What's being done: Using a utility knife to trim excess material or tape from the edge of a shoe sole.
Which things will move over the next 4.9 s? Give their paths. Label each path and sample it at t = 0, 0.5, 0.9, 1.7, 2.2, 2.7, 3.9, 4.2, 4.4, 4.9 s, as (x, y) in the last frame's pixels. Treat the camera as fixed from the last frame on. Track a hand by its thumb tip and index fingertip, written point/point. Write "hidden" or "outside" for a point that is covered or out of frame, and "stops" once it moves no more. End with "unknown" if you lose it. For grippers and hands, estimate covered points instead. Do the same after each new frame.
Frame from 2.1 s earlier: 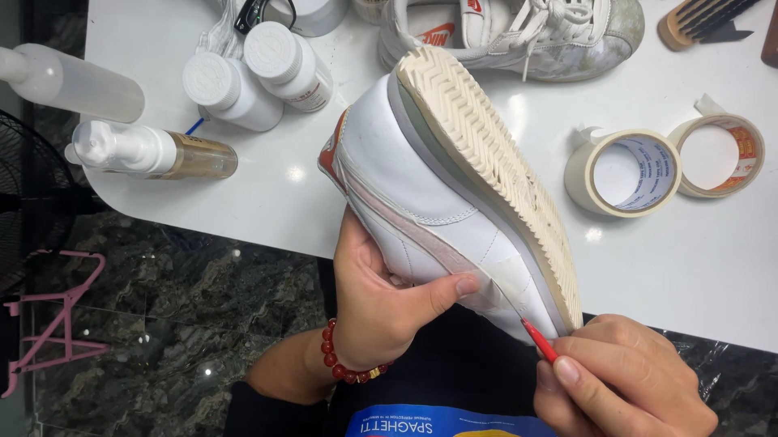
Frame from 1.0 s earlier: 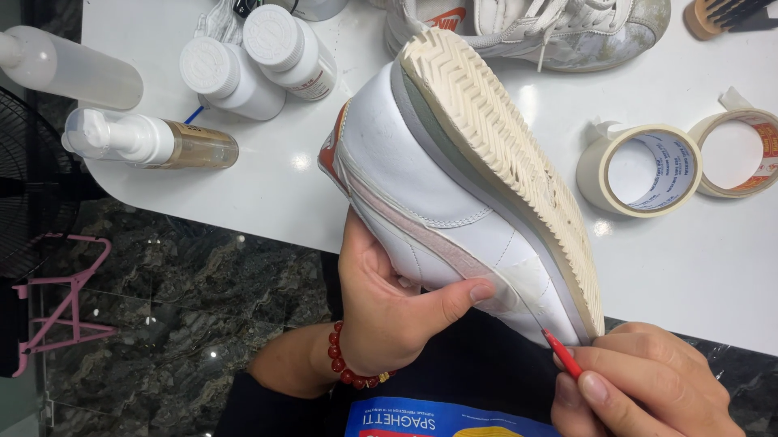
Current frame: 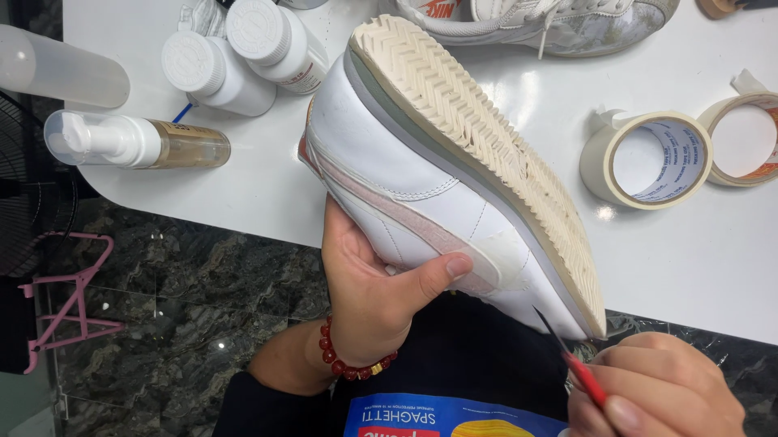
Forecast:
white sneaker with taped swoosh: (452, 180) (439, 183) (441, 192) (453, 187) (466, 189) (470, 190) (472, 199) (481, 198) (474, 198) (466, 206)
red utility knife: (583, 376) (603, 255) (612, 260) (603, 263) (609, 267) (605, 270) (601, 298) (612, 294) (619, 293) (651, 310)
left hand: (460, 260)/(394, 159) (475, 286)/(416, 192) (478, 298)/(438, 221) (489, 290)/(450, 205) (493, 290)/(457, 204) (498, 287)/(458, 203) (501, 294)/(492, 245) (505, 294)/(486, 235) (500, 291)/(477, 233) (493, 305)/(486, 252)
right hand: (556, 376)/(588, 382) (496, 262)/(569, 203) (499, 263)/(566, 206) (512, 260)/(566, 218) (519, 262)/(575, 218) (528, 261)/(575, 219) (514, 280)/(542, 275) (517, 273)/(556, 286) (522, 278)/(565, 287) (532, 294)/(584, 301)

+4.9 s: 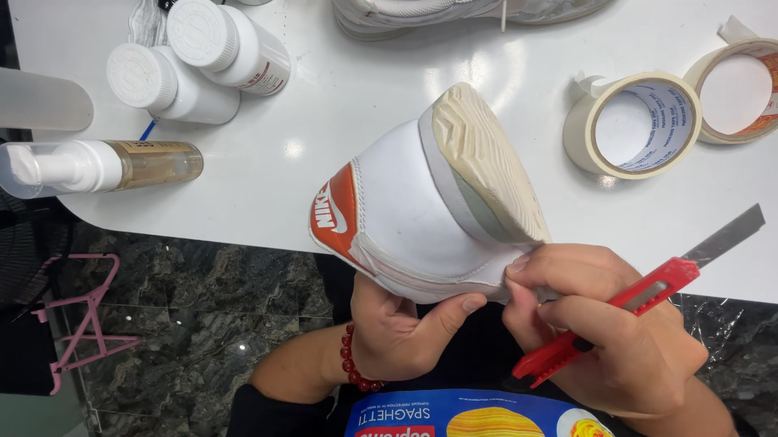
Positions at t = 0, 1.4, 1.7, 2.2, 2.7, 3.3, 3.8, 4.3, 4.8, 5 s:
white sneaker with taped swoosh: (432, 204) (449, 215) (439, 206) (447, 223) (446, 209) (453, 215) (467, 231) (479, 244) (462, 237) (461, 233)
red utility knife: (626, 303) (593, 313) (614, 308) (581, 310) (593, 306) (689, 269) (716, 248) (680, 226) (659, 353) (617, 326)
left hand: (470, 303)/(458, 250) (490, 307)/(484, 265) (475, 309)/(452, 240) (485, 309)/(476, 269) (477, 308)/(468, 267) (433, 282)/(413, 180) (424, 285)/(424, 170) (421, 285)/(434, 160) (437, 301)/(433, 185) (452, 318)/(435, 212)
right hand: (507, 292)/(555, 299) (500, 297)/(533, 305) (498, 296)/(541, 307) (496, 297)/(525, 306) (503, 286)/(535, 302) (585, 268)/(648, 275) (632, 219)/(696, 222) (632, 188)/(658, 178) (618, 256)/(671, 254) (493, 302)/(540, 285)

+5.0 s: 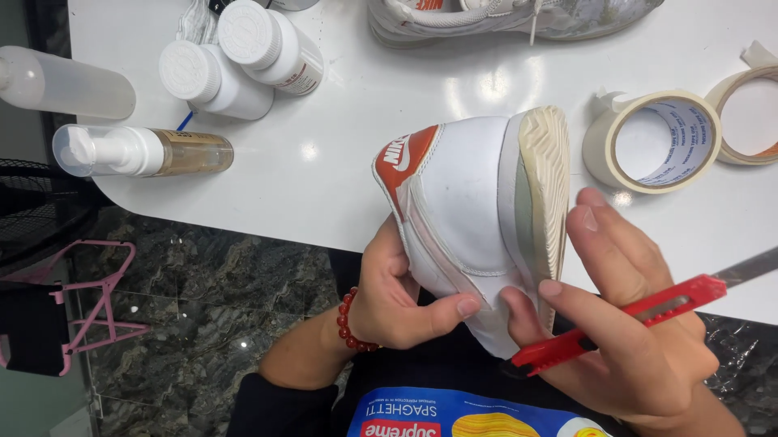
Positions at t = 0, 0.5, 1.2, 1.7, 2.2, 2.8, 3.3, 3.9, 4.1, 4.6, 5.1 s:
white sneaker with taped swoosh: (480, 225) (486, 227) (491, 242) (511, 259) (509, 259) (502, 253) (482, 244) (497, 246) (494, 263) (494, 276) (496, 272)
red utility knife: (632, 318) (639, 318) (638, 366) (609, 362) (574, 347) (562, 343) (585, 342) (614, 219) (610, 230) (605, 235) (569, 351)
left hand: (468, 306)/(456, 203) (483, 314)/(473, 223) (446, 273)/(465, 209) (463, 279)/(489, 236) (474, 292)/(495, 248) (472, 289)/(490, 244) (462, 286)/(483, 249) (477, 270)/(464, 244) (472, 259)/(477, 262) (476, 289)/(488, 271) (469, 303)/(482, 277)
right hand: (508, 293)/(558, 275) (489, 292)/(571, 276) (636, 381)/(679, 356) (598, 358)/(642, 346) (560, 355)/(597, 347) (541, 350)/(575, 343) (580, 353)/(622, 338) (558, 258)/(603, 179) (556, 265)/(594, 191) (562, 268)/(584, 201) (588, 384)/(626, 364)

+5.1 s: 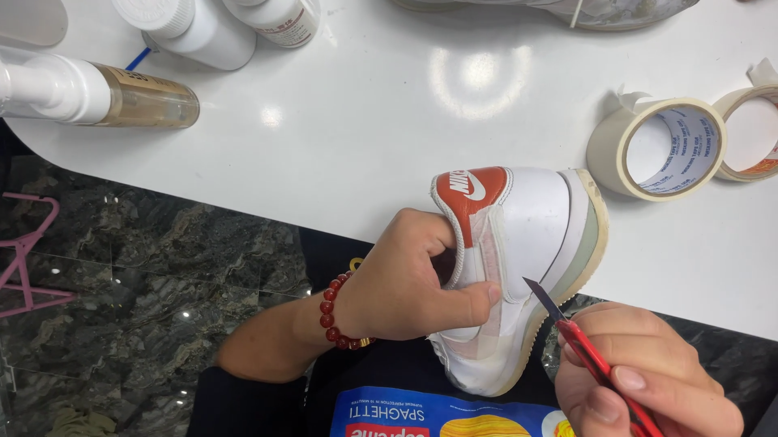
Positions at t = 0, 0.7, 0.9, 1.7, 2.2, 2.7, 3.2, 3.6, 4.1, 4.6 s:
red utility knife: (592, 358) (568, 355) (564, 355) (552, 345) (541, 345) (536, 346) (539, 349) (539, 345) stops
left hand: (487, 301)/(499, 273) (493, 305)/(500, 280) (495, 304)/(501, 281) (493, 289)/(507, 269) (482, 265)/(496, 255) (477, 257)/(497, 243) stops
right hand: (613, 395)/(653, 376) (550, 363)/(597, 360) (550, 365)/(593, 357) (532, 360)/(570, 357) (522, 354)/(554, 358) (518, 358)/(549, 358) (524, 364)/(556, 361) (519, 362)/(554, 357) (519, 362)/(551, 361) (520, 359)/(544, 360)

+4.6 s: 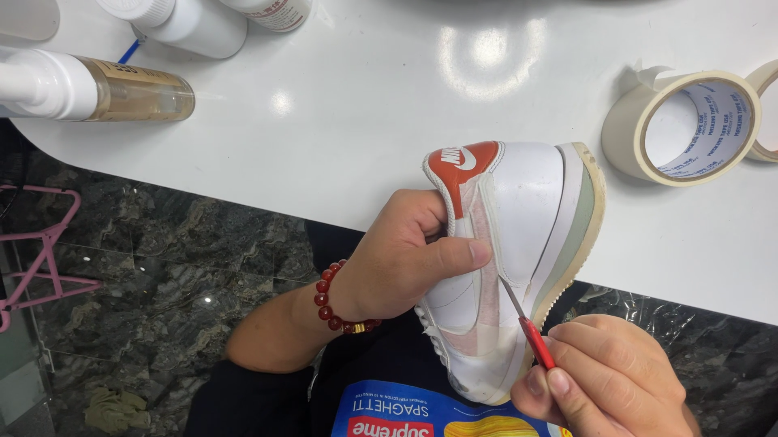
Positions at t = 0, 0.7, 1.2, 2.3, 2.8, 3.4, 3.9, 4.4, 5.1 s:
red utility knife: (537, 345) (539, 347) (541, 355) (541, 354) (540, 354) (582, 368) (615, 358) (601, 351) (608, 349)
left hand: (480, 254)/(502, 238) (477, 253)/(501, 233) (478, 260)/(503, 229) (482, 289)/(513, 227) (477, 287)/(510, 226) (479, 286)/(511, 223) (478, 276)/(499, 212) (482, 277)/(506, 216) (485, 276)/(505, 213)
right hand: (524, 359)/(548, 363) (520, 374)/(553, 368) (525, 384)/(557, 377) (525, 383)/(554, 377) (523, 389)/(550, 379) (573, 373)/(608, 376) (594, 342)/(631, 329) (580, 343)/(611, 334) (581, 336)/(614, 325)

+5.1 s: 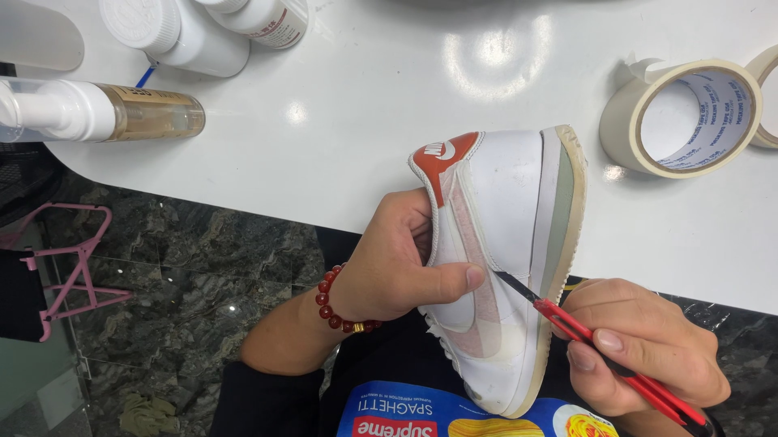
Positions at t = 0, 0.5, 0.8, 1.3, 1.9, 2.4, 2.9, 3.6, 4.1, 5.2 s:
white sneaker with taped swoosh: (506, 261) (505, 262) (505, 262) (507, 262) (508, 259) (506, 251) (490, 222) (475, 255) (472, 267) (496, 257)
red utility knife: (598, 348) (596, 348) (598, 347) (609, 329) (617, 288) (616, 282) (612, 308) (611, 342) (623, 325) (623, 347)
left hand: (471, 278)/(494, 215) (470, 279)/(495, 215) (469, 279)/(492, 215) (472, 280)/(498, 217) (479, 283)/(499, 222) (480, 283)/(498, 224) (488, 290)/(492, 230) (498, 352)/(499, 298) (493, 363)/(503, 305) (496, 351)/(503, 305)
right hand: (573, 335)/(603, 324) (569, 334)/(599, 322) (571, 331)/(601, 319) (590, 318)/(614, 304) (620, 291)/(617, 288) (628, 284)/(619, 288) (513, 291)/(572, 285) (505, 323)/(567, 336) (512, 340)/(582, 327) (514, 335)/(581, 349)

